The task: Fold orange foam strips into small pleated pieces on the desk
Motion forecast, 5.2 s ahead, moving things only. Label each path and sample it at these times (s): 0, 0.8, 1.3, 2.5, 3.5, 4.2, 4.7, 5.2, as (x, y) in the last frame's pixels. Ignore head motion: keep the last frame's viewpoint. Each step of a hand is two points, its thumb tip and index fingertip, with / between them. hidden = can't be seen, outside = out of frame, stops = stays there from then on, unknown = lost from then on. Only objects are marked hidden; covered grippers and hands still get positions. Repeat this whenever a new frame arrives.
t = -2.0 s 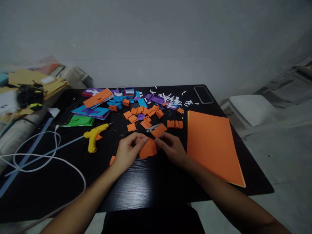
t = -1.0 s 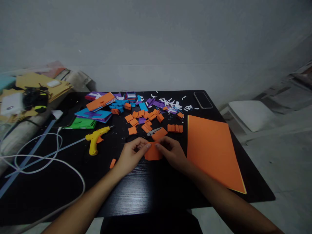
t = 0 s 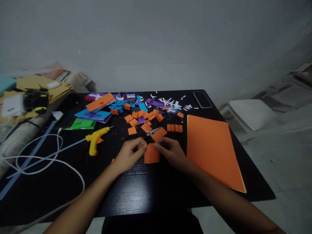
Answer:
small creased orange foam piece: (152, 153) (152, 154) (151, 148) (148, 148) (150, 148) (149, 147) (148, 147) (151, 140)
left hand: (147, 144)/(146, 151) (149, 144)/(148, 148) (150, 145)/(147, 145) (150, 145)/(151, 146) (148, 143)/(148, 141) (146, 141)/(147, 143) (145, 140)/(147, 142) (152, 146)/(149, 148)
right hand: (153, 145)/(154, 147) (153, 146)/(153, 147) (155, 144)/(158, 142) (152, 148)/(154, 143) (154, 143)/(154, 145) (154, 145)/(154, 146) (153, 147)/(154, 147) (152, 148)/(156, 148)

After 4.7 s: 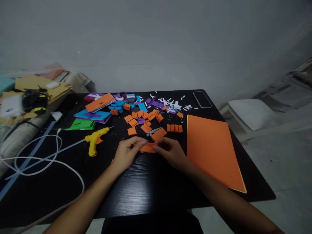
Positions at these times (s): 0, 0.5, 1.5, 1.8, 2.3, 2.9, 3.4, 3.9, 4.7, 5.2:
small creased orange foam piece: (148, 148) (151, 140) (153, 147) (153, 147) (153, 148) (153, 147) (152, 149) (156, 150) (152, 141) (152, 140)
left hand: (145, 141)/(147, 142) (152, 146)/(149, 148) (151, 146)/(150, 142) (150, 143)/(149, 142) (149, 144)/(148, 144) (149, 146)/(150, 141) (149, 145)/(148, 147) (148, 149)/(148, 152) (152, 144)/(149, 146) (151, 146)/(146, 141)
right hand: (152, 147)/(154, 147) (152, 149)/(156, 148) (154, 147)/(153, 143) (154, 146)/(152, 142) (155, 146)/(153, 144) (152, 149)/(152, 145) (154, 144)/(155, 146) (156, 142)/(156, 141) (154, 145)/(158, 141) (154, 146)/(158, 144)

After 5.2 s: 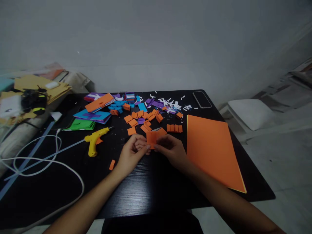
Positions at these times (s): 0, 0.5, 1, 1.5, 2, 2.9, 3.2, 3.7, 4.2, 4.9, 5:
small creased orange foam piece: (152, 140) (152, 141) (152, 145) (152, 145) (151, 144) (149, 143) (149, 147) (149, 146) (152, 147) stops
left hand: (151, 146)/(145, 141) (151, 147)/(149, 145) (147, 147)/(151, 148) (152, 147)/(147, 142) (150, 146)/(148, 141) (149, 143)/(147, 131) (151, 151)/(149, 131) (150, 152)/(150, 145) (146, 142)/(147, 150) stops

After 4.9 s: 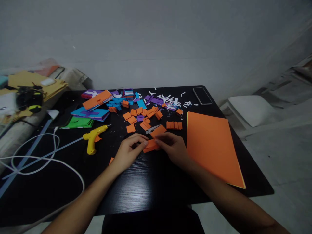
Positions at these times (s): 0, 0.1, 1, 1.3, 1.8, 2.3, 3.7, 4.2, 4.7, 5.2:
left hand: (147, 141)/(148, 147) (146, 141)/(146, 147) (145, 141)/(145, 144) (144, 138)/(145, 142) (145, 139)/(146, 144) (146, 141)/(145, 142) (147, 145)/(149, 146) (151, 146)/(147, 139) (151, 146)/(147, 139) (152, 145)/(149, 141)
right hand: (155, 141)/(155, 139) (155, 141)/(155, 138) (156, 139)/(157, 137) (156, 138)/(157, 136) (154, 142)/(158, 137) (154, 144)/(154, 138) (156, 143)/(154, 143) (151, 147)/(157, 142) (151, 146)/(151, 145) (152, 145)/(152, 145)

